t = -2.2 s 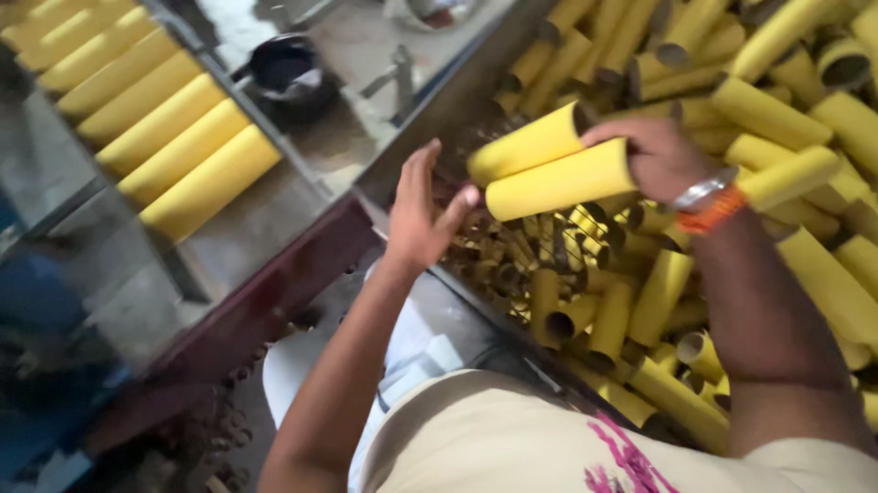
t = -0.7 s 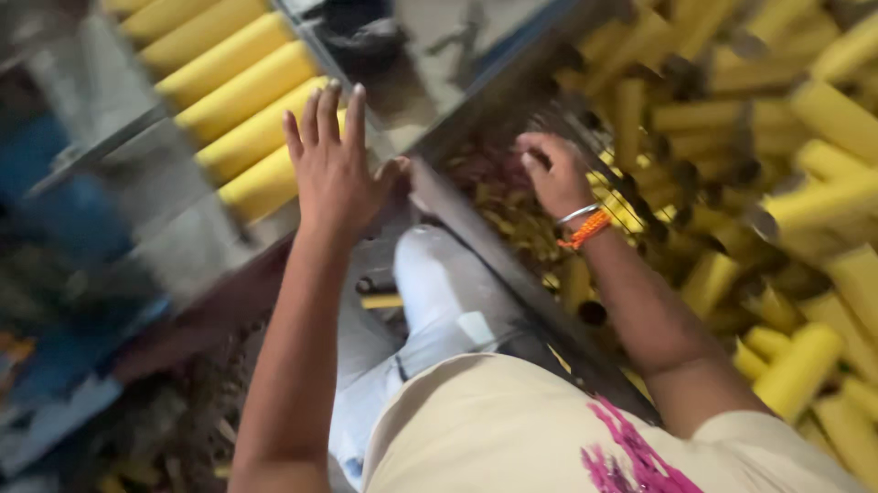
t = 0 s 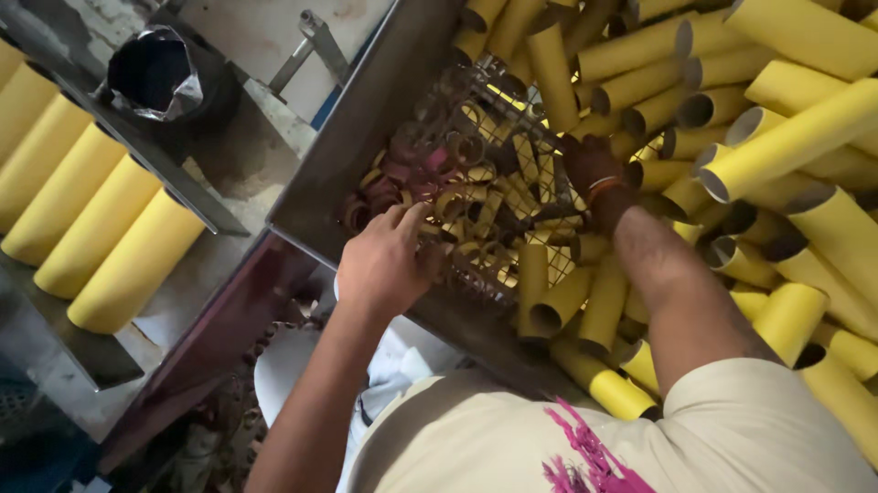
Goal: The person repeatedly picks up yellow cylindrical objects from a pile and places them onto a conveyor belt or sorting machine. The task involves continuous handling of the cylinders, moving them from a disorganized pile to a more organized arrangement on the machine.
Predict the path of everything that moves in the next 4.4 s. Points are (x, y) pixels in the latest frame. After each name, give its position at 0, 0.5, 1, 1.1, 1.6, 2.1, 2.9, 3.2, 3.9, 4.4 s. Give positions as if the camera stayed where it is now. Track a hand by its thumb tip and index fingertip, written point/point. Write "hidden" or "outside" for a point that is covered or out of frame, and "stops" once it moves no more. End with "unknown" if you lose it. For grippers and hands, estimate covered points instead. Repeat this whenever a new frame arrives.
pair of yellow cardboard tubes: hidden hidden (367, 181) (313, 198) (189, 266) (176, 262) (87, 246) stops
pair of yellow cardboard tubes: hidden hidden hidden hidden hidden hidden hidden hidden (437, 225) (245, 300)
left hand: (439, 248)/(423, 202) (437, 242)/(420, 201) (266, 344)/(175, 317) (193, 369)/(99, 357) (188, 322)/(57, 298) (223, 299)/(128, 258) (440, 257)/(431, 215) (438, 258)/(425, 222) (321, 269)/(277, 207) (161, 353)/(145, 305)
right hand: (567, 154)/(563, 139) (566, 147)/(569, 146) (433, 139)/(435, 134) (370, 164)/(367, 154) (205, 220)/(175, 217) (390, 168)/(383, 164) (603, 172)/(587, 122) (599, 120)/(607, 107) (521, 203)/(506, 169) (283, 261)/(270, 253)

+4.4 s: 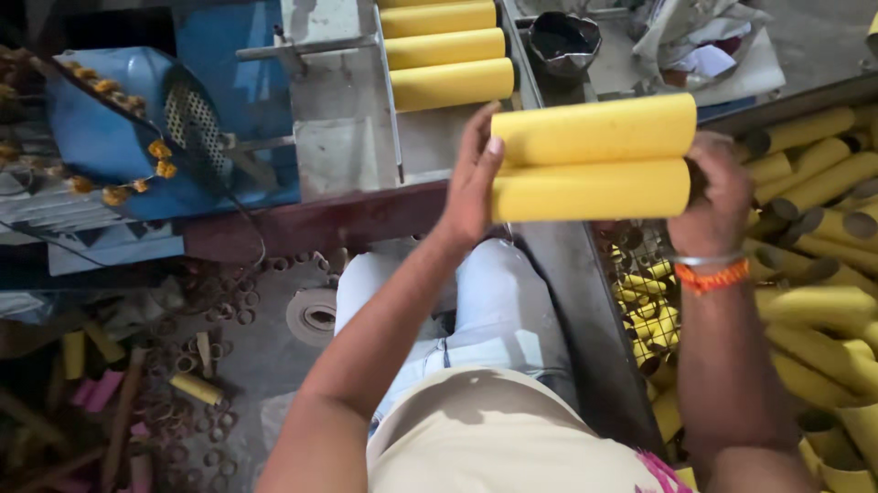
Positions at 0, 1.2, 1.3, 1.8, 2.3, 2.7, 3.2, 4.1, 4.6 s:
pair of yellow cardboard tubes: (591, 159) (475, 52) stops
pair of yellow cardboard tubes: hidden hidden hidden hidden hidden (757, 169) (504, 90) (455, 45) (455, 45)
left hand: (497, 141)/(496, 107) (668, 248)/(685, 185) (667, 249)/(682, 196) (665, 249)/(673, 215) (668, 246)/(668, 214) (632, 190)/(622, 146) (507, 148)/(498, 39) (661, 241)/(677, 185) (651, 230)/(658, 193)
right hand: (663, 155)/(665, 143) (609, 297)/(612, 287) (632, 278)/(636, 269) (636, 245)/(631, 231) (615, 244)/(614, 229) outside/(873, 138) (567, 50)/(549, 53) (656, 255)/(681, 239) (683, 211)/(685, 211)

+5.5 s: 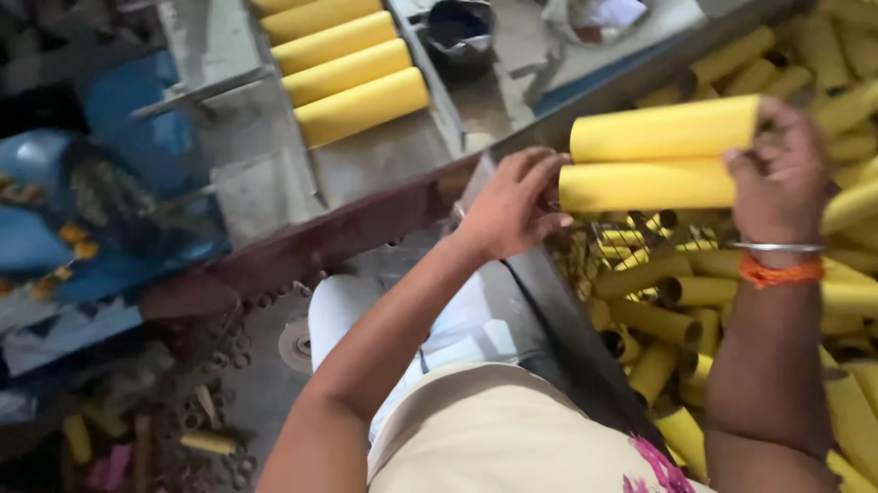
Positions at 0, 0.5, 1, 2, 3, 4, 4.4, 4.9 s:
pair of yellow cardboard tubes: (658, 156) (385, 103) (363, 109) (337, 37) (337, 37) (337, 37) (337, 37) hidden
pair of yellow cardboard tubes: hidden hidden hidden hidden hidden (404, 100) (370, 106) (317, 34)
left hand: (564, 224)/(562, 157) (400, 166)/(355, 53) (424, 158)/(387, 68) (573, 202)/(577, 159) (575, 204)/(573, 172) (425, 161)/(388, 43) (404, 157)/(366, 64) (586, 205)/(596, 143)
right hand: (726, 154)/(757, 105) (414, 81)/(410, 46) (590, 172)/(593, 160) (700, 215)/(738, 192) (603, 209)/(603, 199) (436, 64)/(436, 49) (570, 138)/(577, 119) (643, 235)/(676, 211)

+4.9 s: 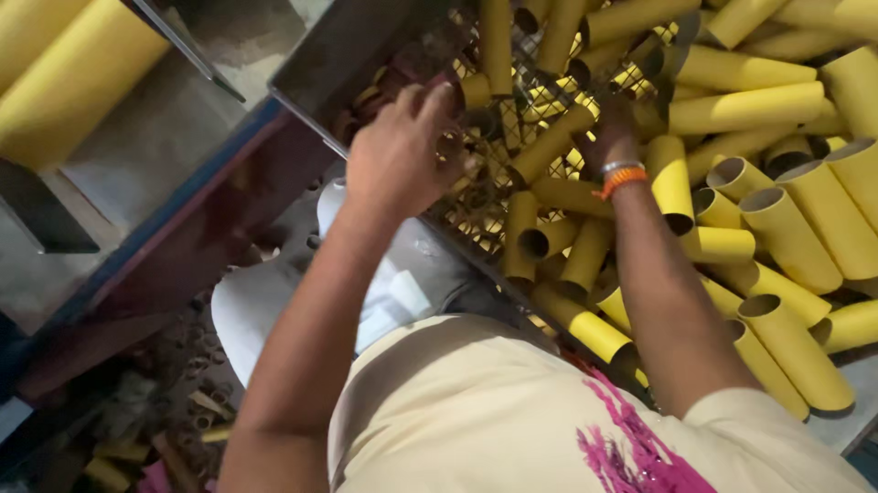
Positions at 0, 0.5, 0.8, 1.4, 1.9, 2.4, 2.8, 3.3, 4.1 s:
pair of yellow cardboard tubes: hidden hidden (625, 288) (550, 69) (199, 101) (86, 80) stops
pair of yellow cardboard tubes: hidden hidden hidden hidden hidden hidden hidden (565, 195) (348, 29)
left hand: (466, 163)/(447, 86) (459, 151)/(440, 92) (461, 143)/(440, 85) (430, 157)/(358, 46) (213, 188)/(71, 72) (270, 118)/(177, 23) (466, 179)/(455, 113) (470, 158)/(465, 112) (323, 159)/(141, 61)
right hand: (573, 134)/(599, 94) (565, 116)/(554, 74) (578, 202)/(537, 188) (605, 55)/(609, 42) (169, 79)/(144, 51) (584, 135)/(592, 114) (603, 202)/(619, 188) (583, 147)/(575, 130) outside

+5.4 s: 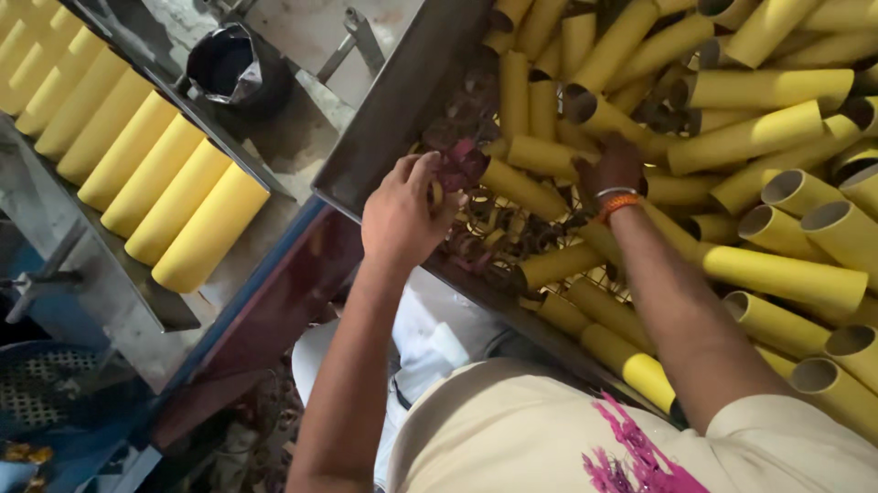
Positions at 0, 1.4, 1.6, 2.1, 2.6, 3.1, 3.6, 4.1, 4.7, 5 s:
pair of yellow cardboard tubes: hidden (285, 163) (182, 218) (189, 223) (115, 209) stops
pair of yellow cardboard tubes: hidden hidden hidden hidden hidden hidden (469, 133) (282, 170) (221, 205) (228, 203)
left hand: (461, 197)/(435, 155) (150, 282)/(92, 264) (103, 276)/(29, 262) (235, 258)/(156, 210) (438, 217)/(408, 148) (421, 206)/(406, 170) (388, 189)/(363, 148) (256, 272)/(184, 233) (261, 252)/(127, 219) (275, 240)/(170, 187)
right hand: (580, 157)/(600, 135) (331, 93)/(306, 54) (230, 129)/(199, 102) (307, 140)/(304, 119) (540, 144)/(531, 126) (529, 137)/(527, 131) (532, 93)/(530, 81) (305, 99)/(280, 46) (231, 146)/(209, 116) (230, 164)/(231, 148)

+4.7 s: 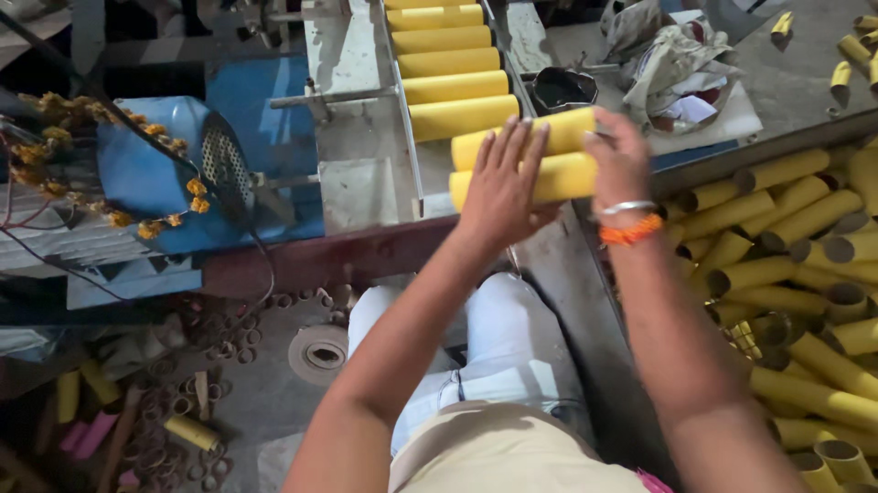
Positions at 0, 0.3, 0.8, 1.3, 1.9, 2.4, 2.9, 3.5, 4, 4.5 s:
pair of yellow cardboard tubes: (528, 160) (503, 161) (475, 118) stops
pair of yellow cardboard tubes: hidden hidden hidden hidden (668, 338) (762, 227) (519, 157) (472, 142) stops
left hand: (562, 210)/(538, 124) (523, 208)/(505, 124) (696, 265)/(702, 205) (704, 256)/(699, 237) (700, 249)/(692, 235) (642, 254)/(631, 201) (541, 204)/(518, 116) (603, 214)/(602, 146) (683, 285)/(692, 252) (687, 282)/(692, 252)
right hand: (586, 137)/(590, 112) (582, 146)/(591, 138) (647, 313)/(652, 299) (670, 261)/(686, 248) (700, 340)/(718, 326) (838, 237)/(853, 233) (576, 138)/(587, 115) (629, 295)/(635, 286) (716, 286)/(725, 262) (694, 288)/(686, 284)

